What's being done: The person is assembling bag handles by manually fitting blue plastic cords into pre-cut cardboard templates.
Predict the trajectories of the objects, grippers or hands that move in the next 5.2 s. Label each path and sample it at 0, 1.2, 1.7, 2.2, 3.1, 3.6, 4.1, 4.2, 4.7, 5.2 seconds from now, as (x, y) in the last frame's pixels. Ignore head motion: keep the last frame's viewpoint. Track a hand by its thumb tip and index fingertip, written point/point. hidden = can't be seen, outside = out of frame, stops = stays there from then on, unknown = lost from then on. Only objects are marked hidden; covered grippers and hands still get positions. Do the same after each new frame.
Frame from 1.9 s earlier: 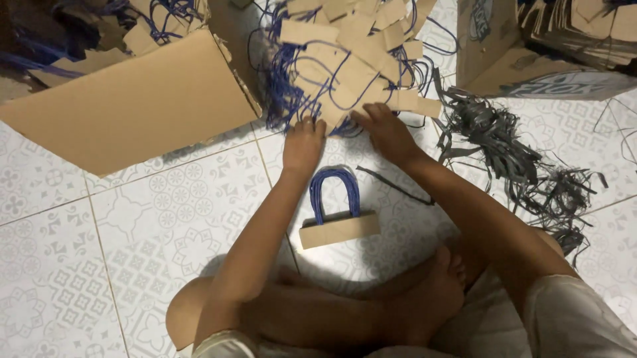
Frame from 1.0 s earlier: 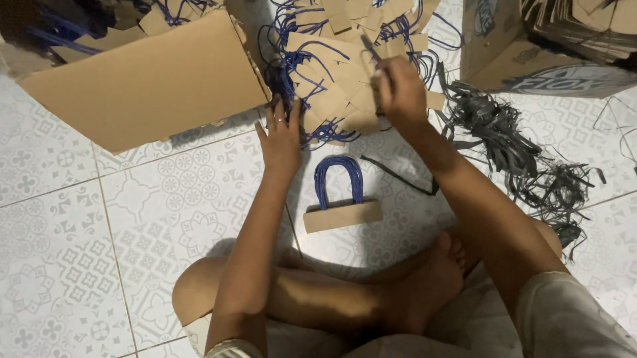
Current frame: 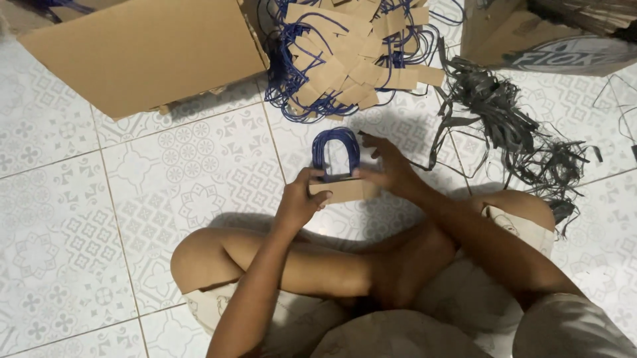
cardboard strip with blue cord handle: hidden hidden (341, 69) (338, 58) (340, 197) (340, 196) (340, 194) (340, 195) (340, 194) (341, 186)
left hand: (329, 196)/(323, 176) (334, 199)/(303, 164) (320, 111)/(303, 88) (324, 96)/(308, 70) (303, 159)/(320, 152) (298, 149)/(308, 133) (307, 134)/(308, 125) (306, 132)/(311, 130) (316, 134)/(311, 133) (316, 178)/(304, 159)
right hand: (355, 175)/(366, 139) (363, 185)/(366, 152) (353, 66)/(362, 49) (370, 46)/(378, 42) (370, 170)/(371, 160) (371, 170)/(371, 161) (372, 170)/(371, 162) (372, 169)/(372, 161) (370, 170)/(371, 160) (373, 164)/(373, 157)

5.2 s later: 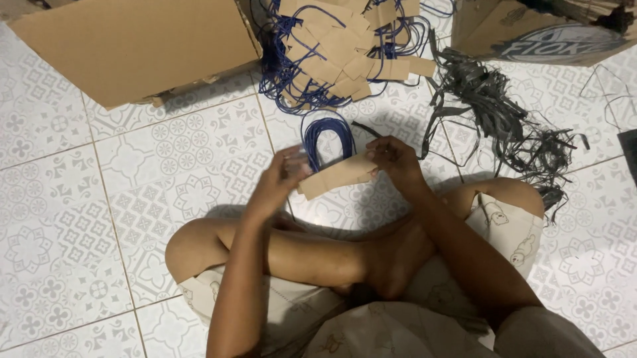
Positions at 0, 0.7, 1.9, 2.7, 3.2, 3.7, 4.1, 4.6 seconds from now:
left hand: (312, 167)/(300, 149) (327, 199)/(304, 166) (296, 148)/(292, 164) (320, 195)/(307, 157) (320, 193)/(305, 169) (354, 199)/(341, 154) (351, 183)/(340, 157) (349, 183)/(339, 157)
right hand: (369, 153)/(369, 146) (353, 191)/(356, 153) (377, 128)/(376, 144) (360, 185)/(357, 151) (362, 181)/(358, 157) (352, 141)/(364, 131) (349, 137)/(356, 150) (342, 138)/(351, 144)

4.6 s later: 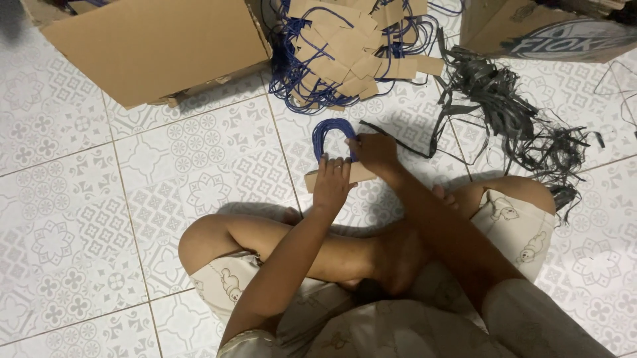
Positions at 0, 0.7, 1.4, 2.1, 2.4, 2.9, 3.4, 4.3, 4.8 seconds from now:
cardboard strip with blue cord handle: hidden (347, 50) (351, 52) (354, 115) (346, 171) (343, 175) (342, 174) (340, 176) (345, 174)
left hand: (356, 184)/(346, 159) (366, 193)/(346, 149) (346, 92)/(319, 76) (331, 145)/(323, 113) (326, 193)/(316, 168) (323, 194)/(313, 168) (322, 191)/(311, 169) (324, 194)/(313, 168) (332, 111)/(318, 100)
right hand: (349, 140)/(358, 146) (363, 191)/(367, 149) (364, 52)/(374, 13) (394, 105)/(398, 99) (374, 170)/(371, 159) (371, 181)/(360, 157) (369, 181)/(360, 160) (359, 182)/(366, 179) (360, 81)/(368, 63)

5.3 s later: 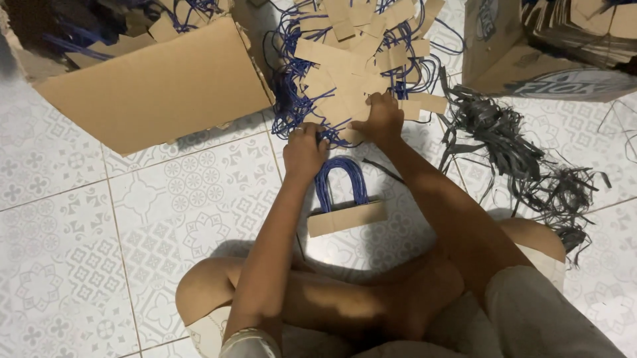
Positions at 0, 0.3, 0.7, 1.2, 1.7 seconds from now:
cardboard strip with blue cord handle: (353, 100) (351, 103) (371, 106) (350, 200) (346, 214)
left hand: (327, 141)/(319, 132) (321, 131)/(319, 122) (349, 147)/(341, 137) (318, 207)/(321, 195) (314, 221)/(313, 212)
right hand: (351, 127)/(369, 105) (353, 111)/(365, 106) (354, 133)/(364, 137) (383, 187)/(386, 173) (378, 210)/(378, 192)

